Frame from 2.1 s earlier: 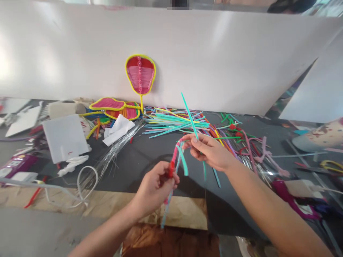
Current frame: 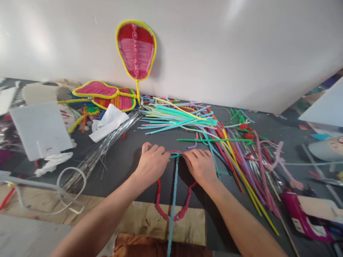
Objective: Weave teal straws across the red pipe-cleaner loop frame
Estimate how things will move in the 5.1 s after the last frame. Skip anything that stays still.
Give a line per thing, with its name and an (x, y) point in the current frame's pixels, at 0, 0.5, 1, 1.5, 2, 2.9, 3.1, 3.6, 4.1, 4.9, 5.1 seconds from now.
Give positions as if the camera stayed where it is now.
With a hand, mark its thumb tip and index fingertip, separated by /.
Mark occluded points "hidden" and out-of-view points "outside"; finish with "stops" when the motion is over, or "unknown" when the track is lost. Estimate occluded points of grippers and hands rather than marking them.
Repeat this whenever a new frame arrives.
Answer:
red pipe-cleaner loop frame with blue stem: (175, 186) (175, 186) (175, 187) (175, 182) (175, 184) (172, 183) (172, 182) (171, 177) (167, 177) (172, 180) (173, 179)
teal pipe-cleaner straw: (190, 157) (188, 155) (239, 180) (198, 172) (198, 173) (192, 167) (191, 167) (183, 159) (175, 157) (177, 156) (178, 155)
left hand: (168, 158)/(168, 159) (166, 153)/(166, 152) (167, 162)/(170, 165) (168, 162)/(170, 162) (169, 166)/(168, 167) (162, 166)/(167, 167) (160, 158)/(162, 161) (155, 147)/(154, 147) (149, 140)/(145, 134) (153, 144)/(147, 131) (155, 145)/(150, 130)
right hand: (185, 156)/(184, 156) (188, 156)/(186, 157) (242, 180)/(234, 181) (202, 175)/(197, 172) (201, 174)/(195, 170) (187, 166)/(186, 163) (187, 165)/(186, 165) (191, 162)/(188, 157) (192, 162)/(189, 156) (200, 157)/(198, 151) (193, 158)/(191, 154)

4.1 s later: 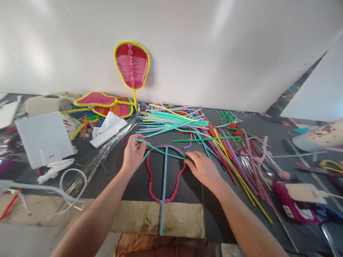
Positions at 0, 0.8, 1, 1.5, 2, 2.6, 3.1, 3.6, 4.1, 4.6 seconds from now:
red pipe-cleaner loop frame with blue stem: (165, 175) (170, 178) (171, 177) (172, 175) (171, 173) (169, 176) (169, 171) (169, 182) stops
teal pipe-cleaner straw: (171, 156) (173, 155) (174, 154) (171, 149) (166, 148) (169, 151) (168, 154) stops
left hand: (147, 142)/(143, 137) (150, 145)/(145, 134) (152, 146)/(147, 133) (155, 145)/(153, 132) (155, 144)/(149, 131) (150, 143)/(143, 129) (148, 143)/(139, 130) (150, 142)/(132, 129) (157, 152)/(160, 151) (158, 147)/(159, 151)
right hand: (187, 160)/(184, 155) (193, 154)/(192, 149) (188, 156)/(186, 152) (188, 154)/(184, 151) (187, 154)/(184, 151) (185, 154)/(181, 153) (184, 155)/(179, 153) (182, 156)/(178, 154) (179, 153)/(177, 149) (177, 157)/(174, 154)

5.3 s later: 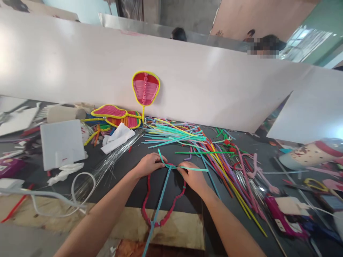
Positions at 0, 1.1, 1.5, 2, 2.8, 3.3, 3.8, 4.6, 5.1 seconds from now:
right hand: (178, 167)/(177, 169) (177, 167)/(176, 167) (176, 167)/(175, 168) (175, 168)/(174, 168) (175, 168)/(175, 169) (174, 168)/(173, 169) (174, 168)/(173, 168) (175, 165)/(172, 165) (176, 166)/(171, 164)

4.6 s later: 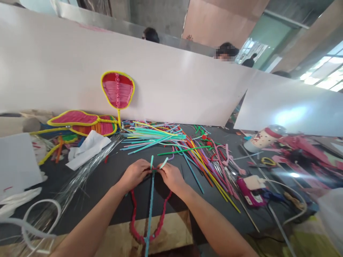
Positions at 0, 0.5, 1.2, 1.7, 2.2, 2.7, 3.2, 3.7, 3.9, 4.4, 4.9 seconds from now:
red pipe-cleaner loop frame with blue stem: (151, 202) (151, 205) (151, 206) (151, 207) (151, 208) (151, 207) (152, 207) (151, 207) (152, 207) (151, 211) (151, 208)
left hand: (151, 170)/(155, 170) (151, 170)/(153, 172) (151, 170)/(154, 171) (150, 170)/(154, 171) (152, 173)/(155, 171) (152, 167)/(151, 173) (151, 168)/(152, 172) (151, 167)/(150, 171) (148, 168)/(146, 171) (149, 168)/(148, 169) (149, 167)/(153, 162)
right hand: (158, 170)/(155, 170) (160, 170)/(155, 169) (160, 171)/(156, 171) (156, 171)/(153, 167) (156, 171)/(153, 173) (161, 171)/(158, 172) (156, 172)/(155, 172) (160, 176)/(160, 179) (162, 177)/(162, 181) (158, 177)/(155, 175) (158, 175)/(154, 173)

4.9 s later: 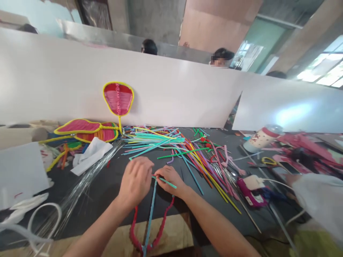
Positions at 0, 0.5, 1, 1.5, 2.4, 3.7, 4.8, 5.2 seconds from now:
left hand: (149, 170)/(152, 165) (155, 188)/(159, 182) (155, 190)/(159, 181) (155, 189)/(159, 182) (155, 176)/(155, 181) (154, 175)/(155, 179) (154, 184)/(162, 179) (155, 186)/(162, 179)
right hand: (158, 178)/(155, 177) (159, 178)/(159, 179) (173, 180)/(171, 182) (165, 181)/(159, 179) (164, 180)/(165, 182) (167, 182)/(162, 179) (174, 179)/(171, 180) (174, 183)/(172, 185)

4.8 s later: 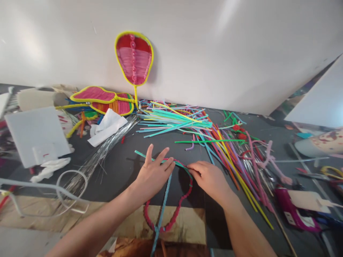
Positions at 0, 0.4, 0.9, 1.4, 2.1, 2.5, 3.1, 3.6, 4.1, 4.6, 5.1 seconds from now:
red pipe-cleaner loop frame with blue stem: (166, 196) (165, 196) (165, 193) (165, 197) (168, 196) (178, 210) (176, 203) (173, 203) (174, 203) (175, 208) (174, 208)
teal pipe-cleaner straw: (175, 163) (175, 163) (174, 162) (174, 163) (172, 162) (170, 175) (170, 166) (168, 166) (168, 166) (170, 170) (167, 170)
left hand: (167, 169)/(177, 165) (168, 172)/(177, 165) (165, 169)/(177, 164) (165, 172)/(176, 167) (158, 145)/(160, 133) (130, 118)/(164, 140) (172, 173)/(174, 165) (170, 169)/(172, 165) (170, 168)/(170, 166) (171, 172)/(173, 170) (170, 172)/(172, 170)
right hand: (191, 168)/(187, 168) (191, 173)/(187, 174) (181, 165)/(179, 162) (179, 164)/(179, 164) (183, 166)/(182, 165) (186, 173)/(184, 173) (181, 166)/(179, 166) (187, 164)/(182, 165) (183, 167)/(182, 169) (186, 165)/(182, 167) (183, 175)/(181, 175)

